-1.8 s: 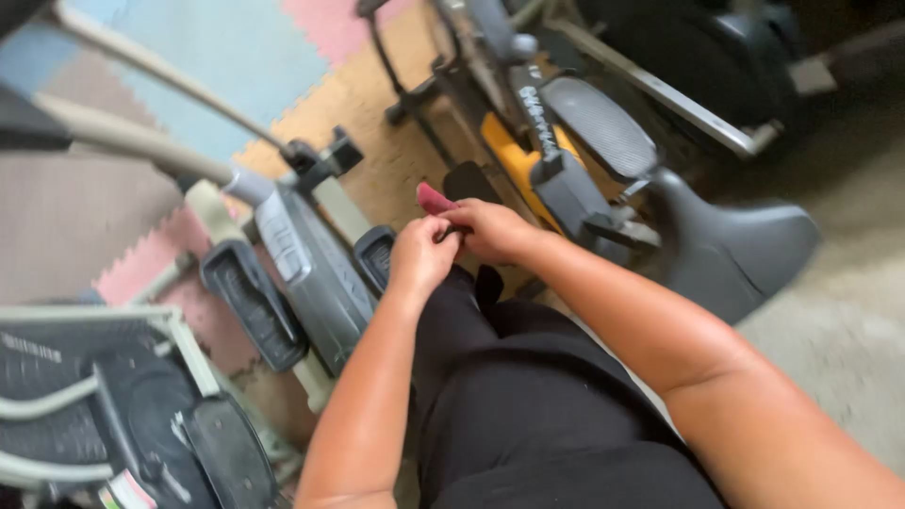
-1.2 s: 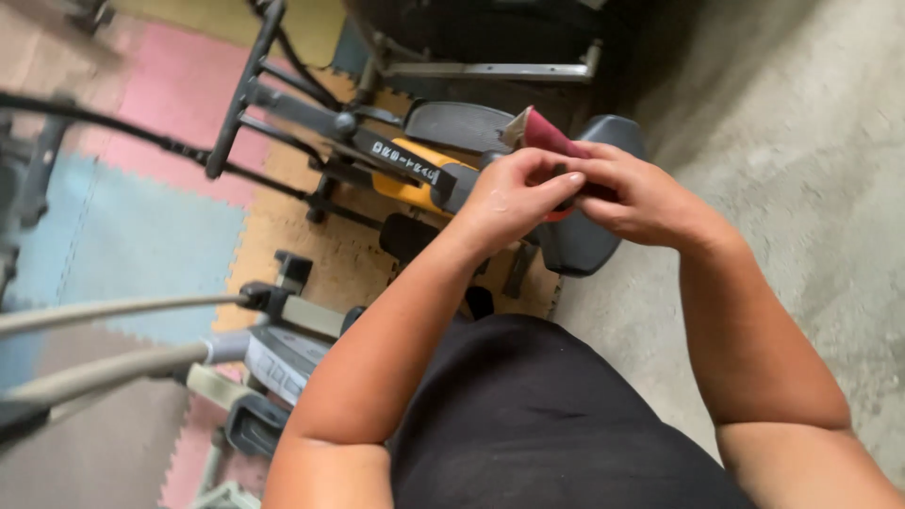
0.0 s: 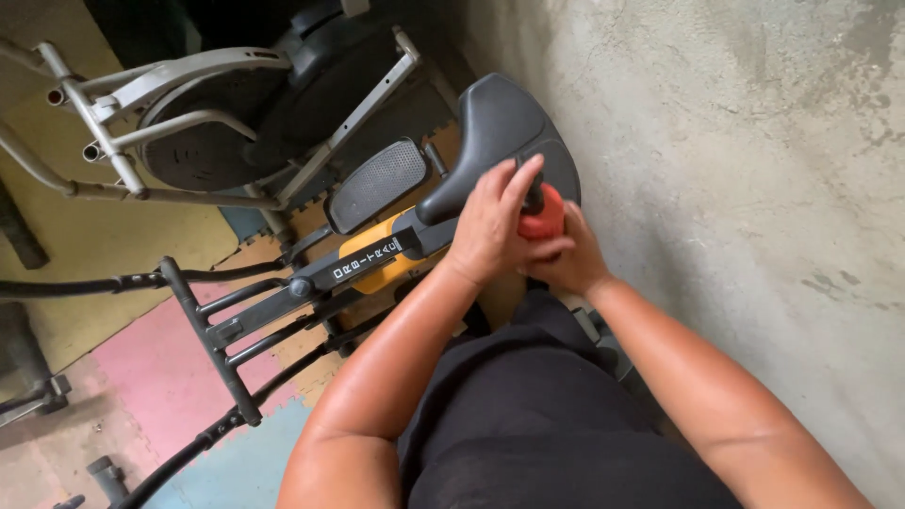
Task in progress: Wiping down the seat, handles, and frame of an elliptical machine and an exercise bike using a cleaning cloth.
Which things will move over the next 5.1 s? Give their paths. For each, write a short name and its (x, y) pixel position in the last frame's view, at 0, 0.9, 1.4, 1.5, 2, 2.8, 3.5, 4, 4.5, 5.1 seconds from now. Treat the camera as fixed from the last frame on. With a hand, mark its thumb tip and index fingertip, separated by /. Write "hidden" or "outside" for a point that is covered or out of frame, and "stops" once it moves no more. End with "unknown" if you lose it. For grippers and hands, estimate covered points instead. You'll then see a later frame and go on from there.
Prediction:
maroon cleaning cloth: hidden hidden (481, 251) (469, 249) (440, 225) (442, 223) (442, 223) (483, 297) (546, 174) (564, 189)
red spray bottle with black nozzle: (539, 211) (561, 244) (483, 278) (471, 273) (438, 249) (427, 243) stops
left hand: (564, 247)/(538, 162) (586, 254)/(556, 179) (500, 289)/(467, 254) (485, 281)/(452, 251) (446, 261)/(419, 235) (436, 248)/(417, 233) (440, 264)/(398, 246) (476, 298)/(449, 255) (541, 229)/(534, 187) (559, 248)/(551, 211)
right hand: (519, 265)/(539, 207) (538, 280)/(558, 231) (492, 300)/(483, 261) (479, 290)/(471, 258) (448, 262)/(440, 234) (445, 251)/(440, 227) (452, 254)/(442, 228) (496, 296)/(465, 279) (558, 238)/(541, 191) (578, 249)/(565, 210)

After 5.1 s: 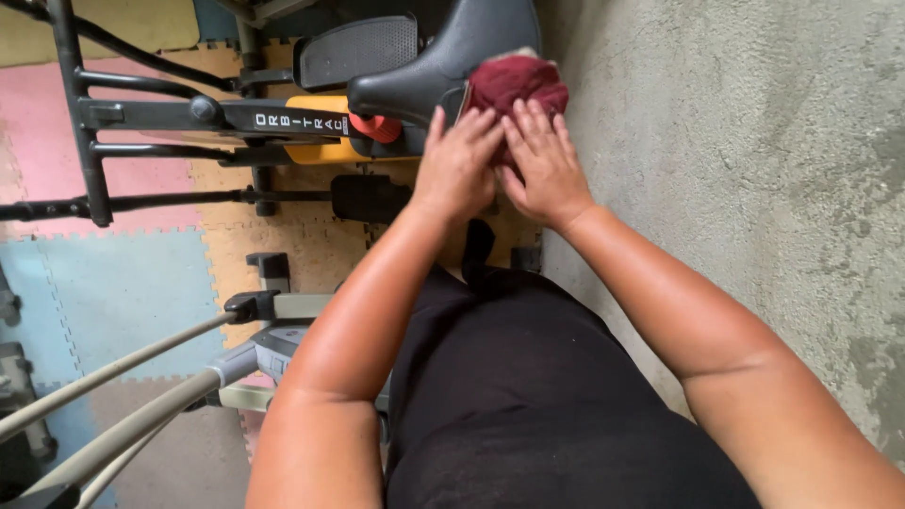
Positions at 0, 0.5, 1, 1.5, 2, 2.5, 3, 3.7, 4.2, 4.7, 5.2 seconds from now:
maroon cleaning cloth: (516, 91) (507, 82) (496, 95) (482, 92) (513, 92) (524, 140) (542, 100) (539, 149) (543, 69) (547, 68) (552, 113)
left hand: (483, 162)/(492, 112) (426, 95)/(418, 56) (426, 91)/(422, 61) (422, 94)/(418, 55) (459, 111)/(460, 56) (493, 171)/(506, 61) (495, 181)/(503, 62) (491, 178)/(513, 66) (495, 177)/(517, 67) (501, 181)/(511, 63) (498, 171)/(508, 56)
right hand: (503, 171)/(507, 117) (507, 139)/(494, 100) (486, 157)/(475, 117) (458, 148)/(446, 109) (509, 140)/(501, 94) (519, 187)/(535, 144) (525, 150)/(549, 108) (532, 172)/(538, 145) (545, 87)/(561, 58) (553, 75)/(563, 52) (547, 134)/(568, 101)

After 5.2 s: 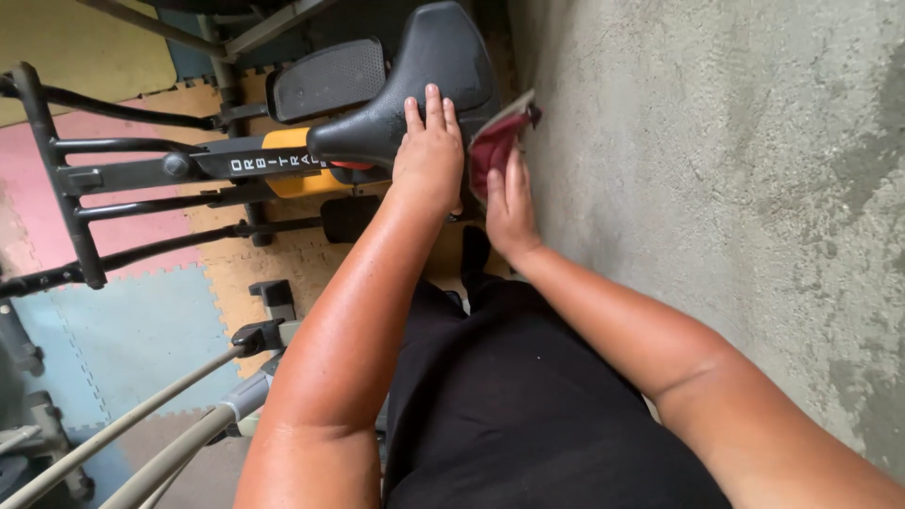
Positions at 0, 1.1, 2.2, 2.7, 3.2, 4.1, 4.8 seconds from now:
maroon cleaning cloth: (498, 144) (434, 14) (458, 24) (429, 21) (423, 11) (400, 27) (357, 86)
left hand: (449, 209)/(443, 97) (438, 162)/(439, 109) (445, 161)/(442, 109) (448, 160)/(445, 111) (449, 163)/(445, 110) (448, 162)/(444, 109) (348, 182)/(271, 101)
right hand: (495, 166)/(513, 131) (447, 18)/outside (462, 29)/(454, 18) (434, 23)/(430, 13) (430, 17)/(426, 22) (399, 29)/(403, 28) (343, 135)/(348, 119)

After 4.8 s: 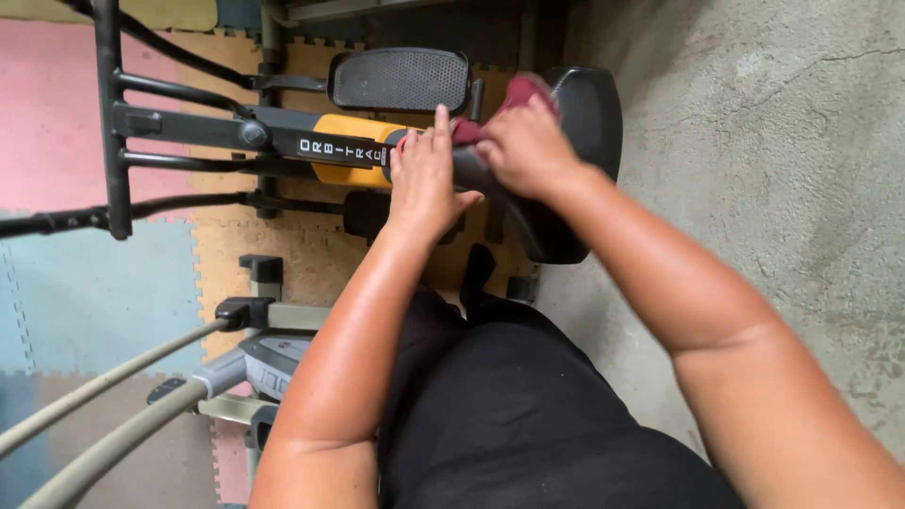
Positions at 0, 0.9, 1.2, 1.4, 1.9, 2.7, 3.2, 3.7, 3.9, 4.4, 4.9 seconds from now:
maroon cleaning cloth: (509, 107) (482, 136) (492, 149) (536, 154) (552, 137) (572, 143) (607, 98) (617, 83) (582, 92) (582, 162) (588, 235)
left hand: (477, 198)/(436, 104) (423, 182)/(433, 115) (444, 144)/(468, 110) (490, 157)/(502, 136) (488, 164)/(490, 157) (502, 164)/(505, 156) (500, 159)/(503, 157) (505, 156)/(507, 154) (498, 160)/(502, 145) (502, 150)/(512, 135) (498, 161)/(502, 147)
right hand: (481, 150)/(485, 135) (439, 156)/(446, 138) (475, 211)/(465, 171) (526, 211)/(514, 167) (517, 191)/(529, 150) (536, 198)/(549, 154) (575, 146)/(592, 105) (587, 110)/(607, 70) (531, 134)/(544, 101) (543, 194)/(564, 163) (598, 238)/(596, 225)

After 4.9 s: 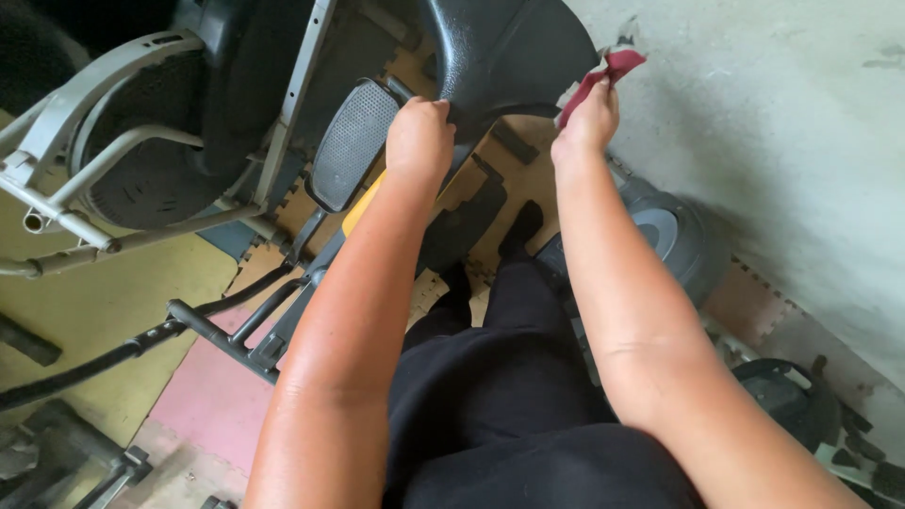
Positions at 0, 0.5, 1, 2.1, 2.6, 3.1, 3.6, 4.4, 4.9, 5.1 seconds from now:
maroon cleaning cloth: (597, 82) (487, 126) (484, 131) (369, 171) (450, 164) (417, 41) (475, 94) (456, 45) outside outside
left hand: (452, 130)/(444, 118) (446, 104)/(440, 125) (450, 111)/(441, 132) (375, 176)/(364, 151) (417, 116)/(438, 138) outside (526, 125)/(514, 84) (501, 79)/(469, 36) outside (475, 36)/(432, 14)
right hand: (607, 73)/(594, 66) (464, 124)/(456, 121) (496, 114)/(478, 114) (476, 74)/(481, 29) (524, 111)/(505, 32) (544, 116)/(532, 60) (529, 97)/(494, 65) (503, 49)/(465, 21) outside (486, 26)/outside

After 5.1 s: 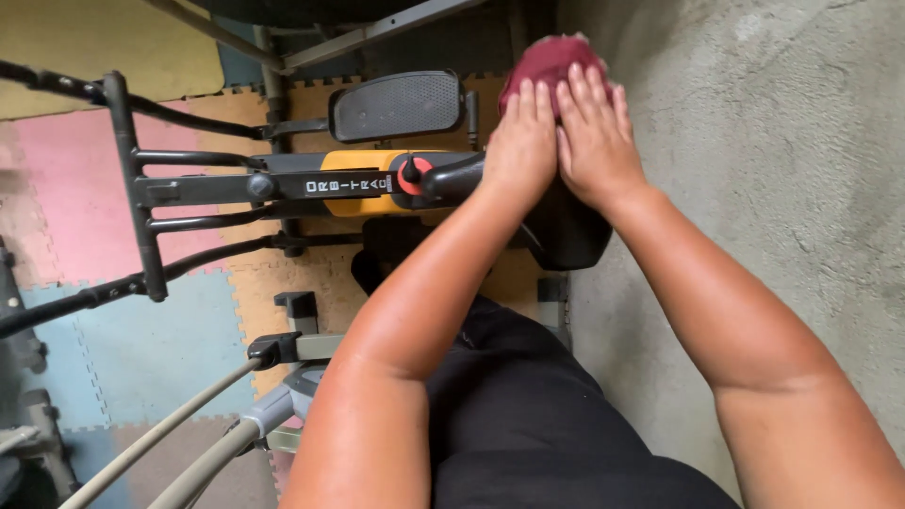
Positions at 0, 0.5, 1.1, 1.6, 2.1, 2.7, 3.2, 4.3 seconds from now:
maroon cleaning cloth: (554, 76) (502, 157) (344, 220) (329, 205) (361, 191) (350, 189) (339, 203) (333, 197)
red spray bottle with black nozzle: (413, 175) (413, 175) (413, 175) (413, 175) (413, 175) (413, 175) (413, 175) (361, 197)
left hand: (547, 126)/(536, 79) (494, 202)/(498, 160) (346, 244)/(353, 222) (333, 248)/(333, 220) (372, 231)/(374, 206) (351, 232)/(351, 210) (347, 239)/(345, 215) (387, 216)/(369, 174)
right hand: (561, 131)/(564, 84) (509, 216)/(513, 165) (368, 247)/(363, 224) (335, 245)/(333, 215) (376, 228)/(377, 203) (367, 234)/(356, 202) (347, 234)/(348, 211) (392, 214)/(417, 185)

